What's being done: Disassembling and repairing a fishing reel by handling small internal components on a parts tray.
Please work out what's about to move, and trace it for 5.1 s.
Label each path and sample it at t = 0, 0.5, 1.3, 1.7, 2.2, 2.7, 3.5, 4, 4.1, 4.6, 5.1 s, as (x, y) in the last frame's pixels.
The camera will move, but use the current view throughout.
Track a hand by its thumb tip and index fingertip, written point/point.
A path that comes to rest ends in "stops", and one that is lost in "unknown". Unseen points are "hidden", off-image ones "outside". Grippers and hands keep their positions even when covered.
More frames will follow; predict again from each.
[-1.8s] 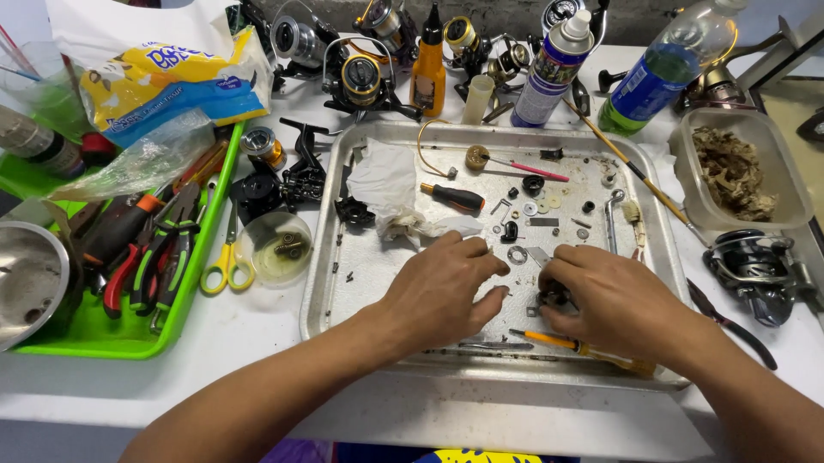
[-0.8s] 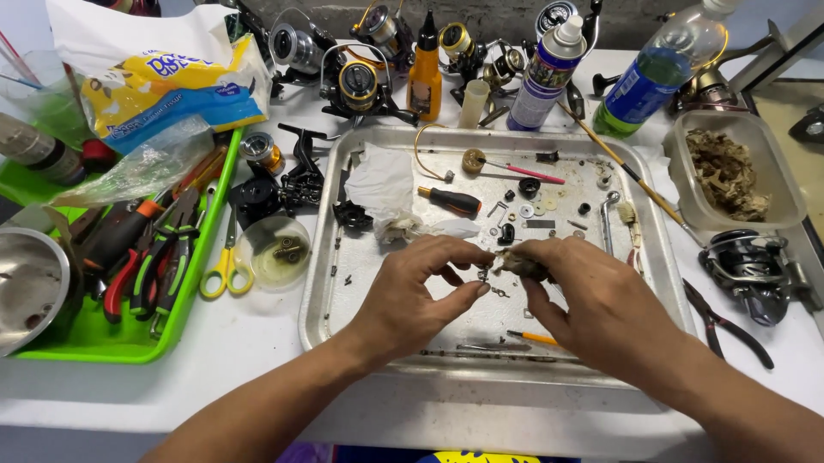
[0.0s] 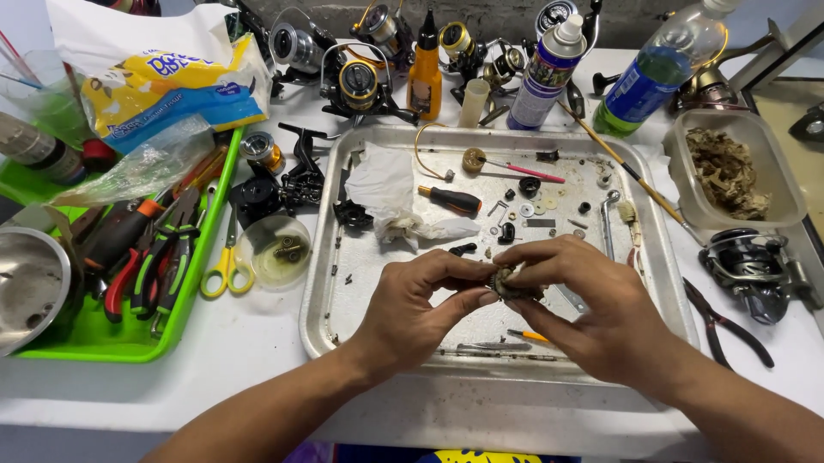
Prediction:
dirty crumpled wipe: (518, 287) (508, 297) (506, 295) (534, 273) (517, 287) (528, 281) (533, 303) (510, 300) (505, 303) (517, 297) (518, 295)
small round metal gear: (498, 282) (503, 297) (497, 288) (499, 286) (502, 287) (496, 289) (503, 301) (499, 296) (497, 297) (501, 288) (501, 290)
left hand: (492, 299)/(492, 269) (500, 311)/(498, 293) (492, 299)/(496, 276) (494, 301)/(499, 274) (494, 297)/(500, 251) (498, 305)/(509, 274) (499, 318)/(498, 275) (495, 306)/(498, 286) (493, 304)/(497, 283) (495, 306)/(501, 281) (496, 297)/(506, 281)
right hand: (507, 309)/(512, 284) (509, 308)/(517, 291) (513, 313)/(512, 298) (533, 285)/(538, 264) (513, 305)/(517, 284) (528, 296)/(533, 272) (521, 318)/(517, 296) (510, 306)/(509, 289) (513, 307)/(508, 292) (511, 303)/(512, 279) (508, 308)/(510, 284)

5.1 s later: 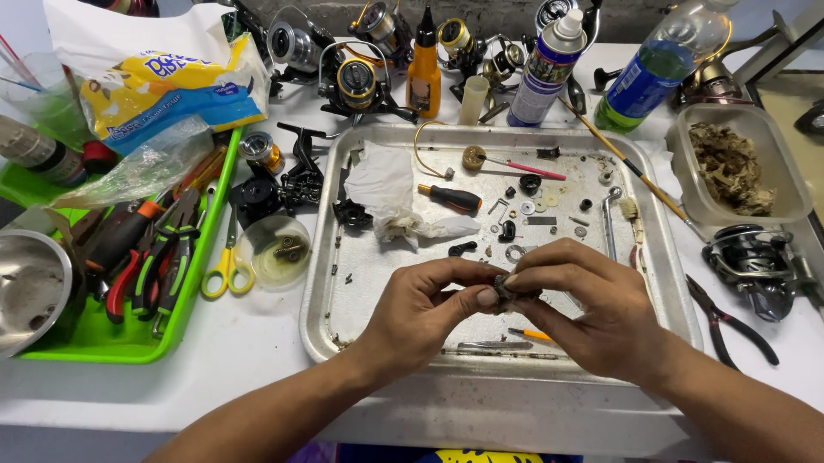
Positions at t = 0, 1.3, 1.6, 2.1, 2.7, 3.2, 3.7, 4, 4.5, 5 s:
dirty crumpled wipe: (518, 293) (544, 281) (523, 298) (530, 305) (549, 288) (547, 295) (556, 280) (570, 266) (549, 287) (577, 263)
small round metal gear: (501, 288) (497, 290) (497, 291) (502, 303) (506, 294) (516, 303) (540, 291) (539, 284) stops
left hand: (496, 295)/(506, 279) (486, 299)/(503, 279) (493, 312)/(496, 280) (501, 317)/(501, 291) (496, 311)/(507, 281) (499, 313)/(502, 277) (482, 346)/(506, 336) (464, 303)/(489, 285) (694, 169)/(782, 127) (652, 153)/(747, 120)
right hand: (508, 306)/(509, 282) (558, 287)/(547, 267) (520, 306)/(520, 283) (517, 319)/(508, 302) (528, 309)/(514, 269) (527, 306)/(521, 300) (544, 293)/(554, 293) (554, 280)/(549, 266) (538, 285)/(566, 293) (565, 266)/(567, 251)

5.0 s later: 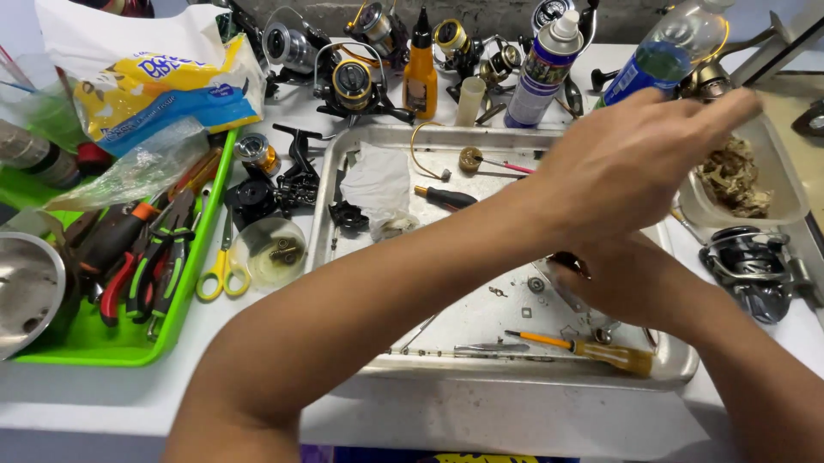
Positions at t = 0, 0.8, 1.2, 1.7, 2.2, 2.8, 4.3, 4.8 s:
dirty crumpled wipe: (570, 264) (513, 248) (588, 223) (529, 239) (773, 155) (535, 258) (491, 274) (505, 265)
left hand: (644, 154)/(738, 121) (428, 267)/(435, 254) (472, 296)/(475, 283) (477, 296)/(479, 283) (485, 281)/(481, 286) (482, 291)/(474, 292) (494, 276)/(500, 259) (480, 276)/(493, 231)
right hand: (559, 267)/(561, 252) (514, 264)/(506, 242) (573, 238)/(564, 212) (528, 257)/(517, 240) (740, 166)/(756, 149) (537, 256)/(523, 246) (509, 276)/(502, 265) (519, 271)/(519, 264)

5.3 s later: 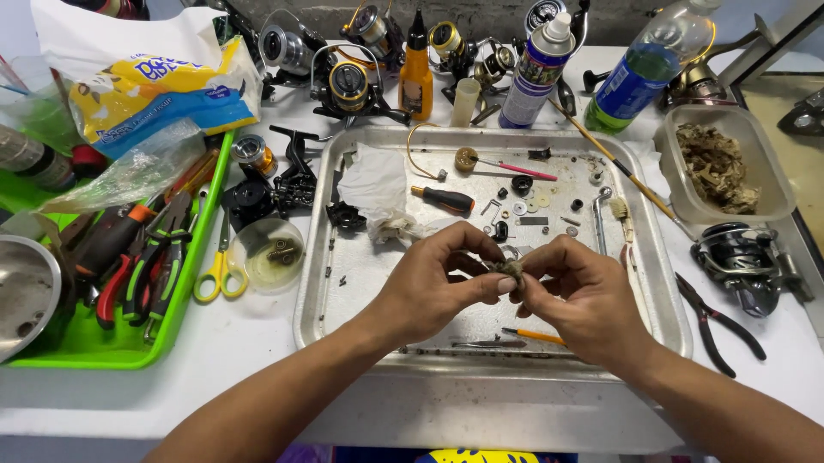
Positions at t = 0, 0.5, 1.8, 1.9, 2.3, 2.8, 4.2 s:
left hand: (513, 285)/(501, 257) (497, 275)/(501, 262) (495, 279)/(502, 266) (499, 276)/(499, 265) (496, 276)/(500, 267) (508, 283)/(512, 257) (501, 265)/(496, 265)
right hand: (518, 284)/(519, 274) (517, 288)/(515, 272) (523, 275)/(517, 267) (520, 275)/(520, 262) (537, 274)/(535, 272) (530, 272)/(540, 278) (509, 289)/(512, 271)

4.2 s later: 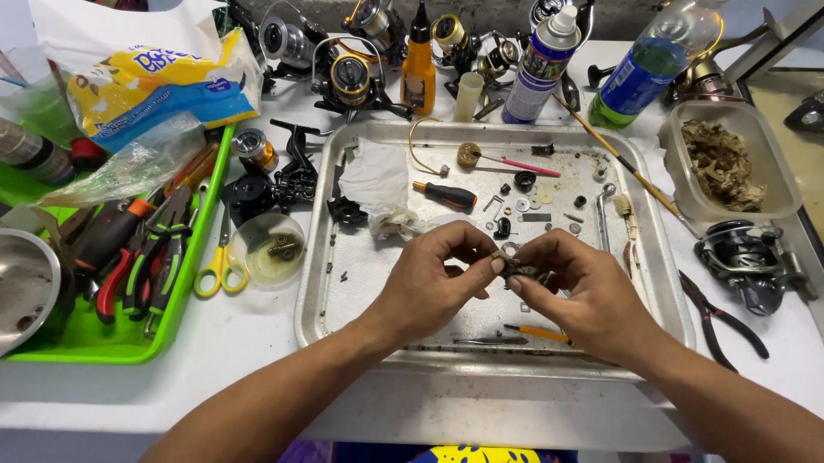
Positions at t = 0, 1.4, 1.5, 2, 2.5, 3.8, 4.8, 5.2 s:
dirty crumpled wipe: (521, 271) (537, 248) (530, 265) (526, 261) (581, 230) (547, 268) (510, 271) (515, 279)
tiny metal spring clip: hidden (496, 252) (499, 260) (498, 260) (482, 230) (441, 259) (441, 256) (410, 244)
left hand: (503, 262)/(498, 262) (490, 258)/(481, 261) (500, 268)/(489, 268) (490, 266)/(487, 265) (466, 239)/(462, 235) (429, 265)/(423, 263) (431, 262)/(425, 260) (404, 249)/(401, 248)
right hand: (510, 286)/(513, 269) (535, 273)/(545, 239) (514, 276)/(516, 254) (515, 264)/(510, 246) (573, 242)/(568, 223) (548, 277)/(539, 266) (504, 279)/(499, 271) (516, 282)/(519, 275)

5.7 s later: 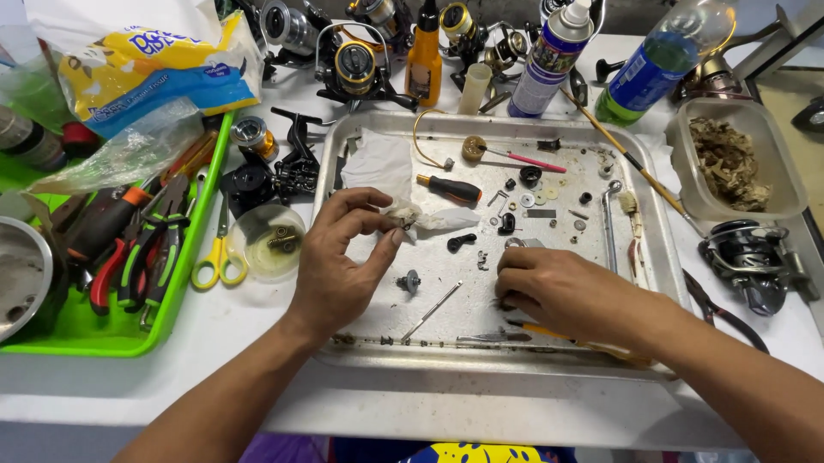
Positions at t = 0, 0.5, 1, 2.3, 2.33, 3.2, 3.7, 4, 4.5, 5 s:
dirty crumpled wipe: (505, 302) (452, 275) (473, 306) (564, 256) (569, 248) (608, 198) (580, 220) (665, 186) (637, 224) (623, 235)
tiny metal spring clip: (407, 224) (403, 223) (404, 221) (400, 208) (403, 208) (425, 220) (379, 186) (385, 192) (418, 227) (439, 249)
left hand: (400, 231)/(395, 232) (398, 227)/(392, 229) (397, 226)/(393, 228) (390, 217)/(386, 219) (395, 218)/(391, 220) (415, 227)/(412, 224) (369, 192)/(365, 194) (374, 198)/(369, 200) (409, 234)/(403, 231) (430, 253)/(425, 253)
right hand: (515, 300)/(493, 289) (454, 270)/(445, 260) (480, 302)/(461, 294) (563, 266)/(553, 251) (573, 255)/(561, 241) (615, 193)/(608, 188) (586, 216)/(584, 212) (677, 176)/(676, 173) (634, 216)/(638, 212) (615, 214)/(633, 216)

